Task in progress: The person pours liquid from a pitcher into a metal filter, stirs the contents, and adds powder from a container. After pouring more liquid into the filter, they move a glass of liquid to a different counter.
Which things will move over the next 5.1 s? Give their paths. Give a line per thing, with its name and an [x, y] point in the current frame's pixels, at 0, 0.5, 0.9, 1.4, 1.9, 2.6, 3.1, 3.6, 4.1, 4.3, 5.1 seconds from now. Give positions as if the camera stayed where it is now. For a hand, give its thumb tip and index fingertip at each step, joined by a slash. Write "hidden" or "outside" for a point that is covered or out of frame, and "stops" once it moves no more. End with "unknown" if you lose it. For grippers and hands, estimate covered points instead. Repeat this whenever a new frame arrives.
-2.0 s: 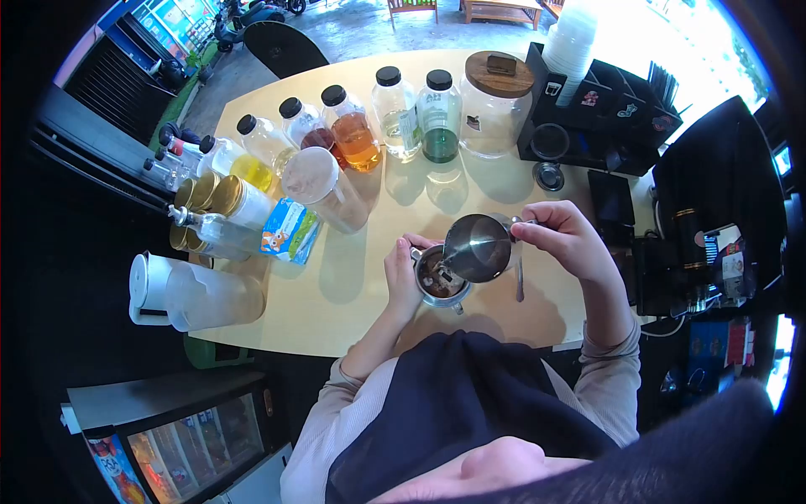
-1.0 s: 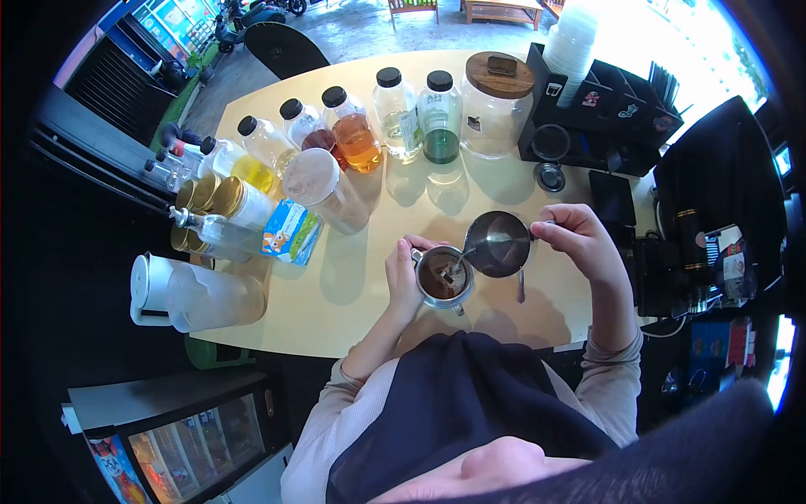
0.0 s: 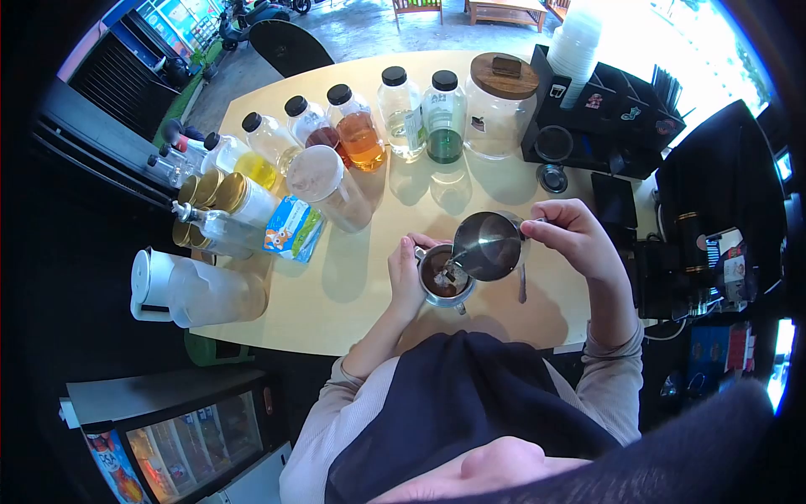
right hand: [523, 224]/[532, 244] [531, 223]/[540, 242] [530, 230]/[537, 248] [518, 222]/[528, 241] [529, 225]/[540, 245] [527, 223]/[537, 244] [534, 226]/[545, 246] [535, 224]/[545, 243] [538, 227]/[545, 244] [539, 227]/[543, 244] [518, 219]/[522, 235]

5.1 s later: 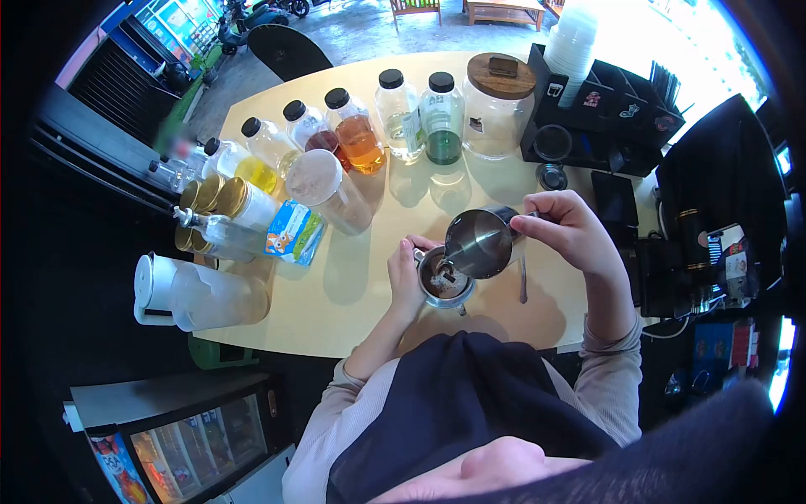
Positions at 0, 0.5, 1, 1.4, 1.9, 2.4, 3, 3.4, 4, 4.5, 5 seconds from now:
small stainless steel pitcher: [482, 242] [485, 233] [498, 235] [503, 241] [495, 244] [488, 240] [493, 237] [494, 237] [498, 238] stops
right hand: [514, 219]/[519, 236] [516, 212]/[521, 229] [530, 215]/[536, 232] [536, 221]/[541, 236] [527, 222]/[535, 239] [520, 219]/[526, 235] [524, 217]/[530, 233] [525, 217]/[534, 233] stops

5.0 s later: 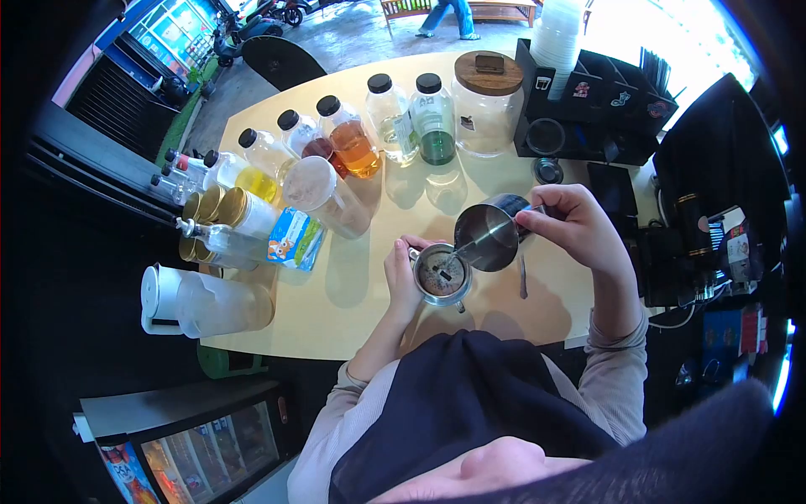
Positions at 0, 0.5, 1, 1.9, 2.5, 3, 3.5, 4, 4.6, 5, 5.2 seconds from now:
small stainless steel pitcher: [491, 235] [494, 236] [490, 241] [481, 244] [480, 245] [473, 242] [485, 252] [550, 256] stops
left hand: [395, 234]/[428, 244] [391, 262]/[407, 233] [456, 292]/[412, 259] [464, 290]/[420, 249] [462, 288]/[424, 250] [466, 291]/[419, 248] [466, 291]/[417, 246] [467, 291]/[430, 250] [466, 289]/[430, 252] [466, 290]/[428, 251] [466, 291]/[424, 248]

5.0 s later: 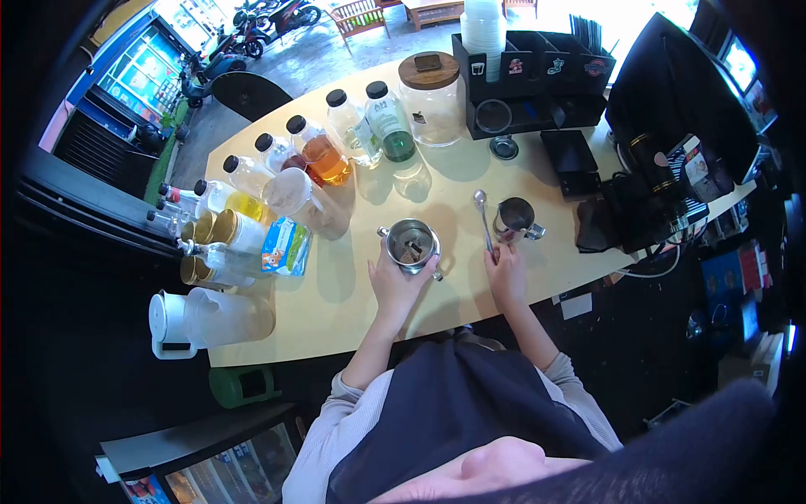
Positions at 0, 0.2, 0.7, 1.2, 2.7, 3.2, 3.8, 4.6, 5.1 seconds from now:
long metal spoon: [486, 224] [480, 226] [495, 233] [411, 247] [427, 241] [421, 230] [416, 228] stops
right hand: [487, 249]/[497, 247] [484, 252]/[490, 250] [541, 209]/[534, 211] [419, 273]/[413, 263] [419, 258]/[434, 240] [422, 235]/[428, 228] [420, 225]/[424, 225] [406, 226]/[408, 218] [410, 224]/[406, 227]

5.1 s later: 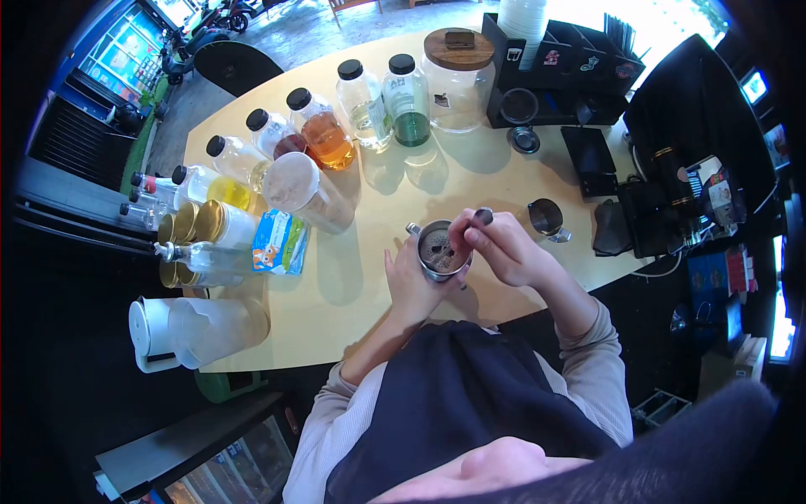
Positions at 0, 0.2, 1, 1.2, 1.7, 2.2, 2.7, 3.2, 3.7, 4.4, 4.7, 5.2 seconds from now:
long metal spoon: [462, 241] [460, 233] [464, 238] [461, 233] [464, 254] [469, 247] [473, 239] [471, 235] [474, 232] [474, 245] [472, 224] [480, 245]
right hand: [460, 237]/[453, 239] [455, 229]/[453, 227] [465, 233]/[459, 239] [459, 233]/[456, 226] [453, 263]/[469, 249] [454, 250]/[463, 236] [459, 245]/[466, 236] [461, 237]/[468, 229] [478, 220]/[469, 231] [467, 250]/[467, 242] [475, 215]/[470, 224] [465, 252]/[478, 236]

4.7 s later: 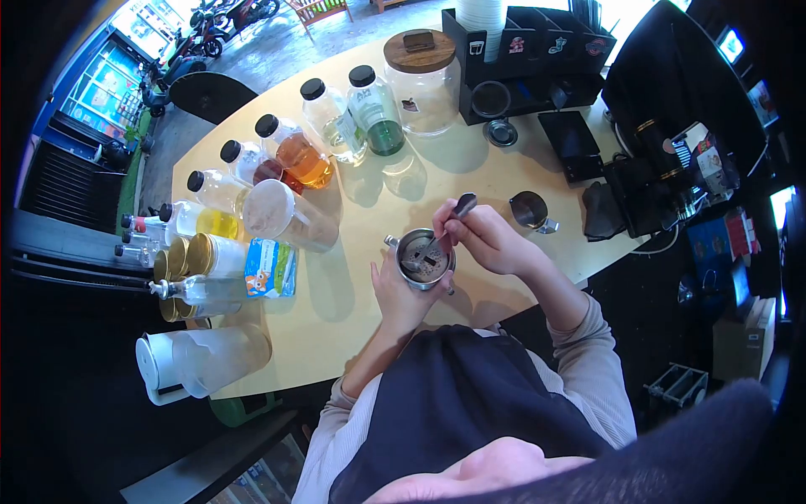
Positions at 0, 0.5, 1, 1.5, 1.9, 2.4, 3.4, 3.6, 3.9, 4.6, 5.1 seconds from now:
small stainless steel pitcher: [528, 213] [528, 213] [528, 213] [528, 213] [528, 213] [528, 213] [525, 218] [522, 216] [512, 210] [464, 226] [447, 223]
long metal spoon: [443, 232] [454, 252] [462, 254] [521, 254] [485, 263] [482, 255] [470, 261] stops
right hand: [445, 223]/[443, 232] [440, 261]/[451, 243] [458, 256]/[455, 259] [518, 274]/[519, 263] [477, 274]/[476, 256] [477, 282]/[475, 254] [549, 211]/[543, 223] [550, 206]/[542, 215] [541, 185]/[534, 201] [482, 191]/[505, 206] [466, 186]/[482, 200]

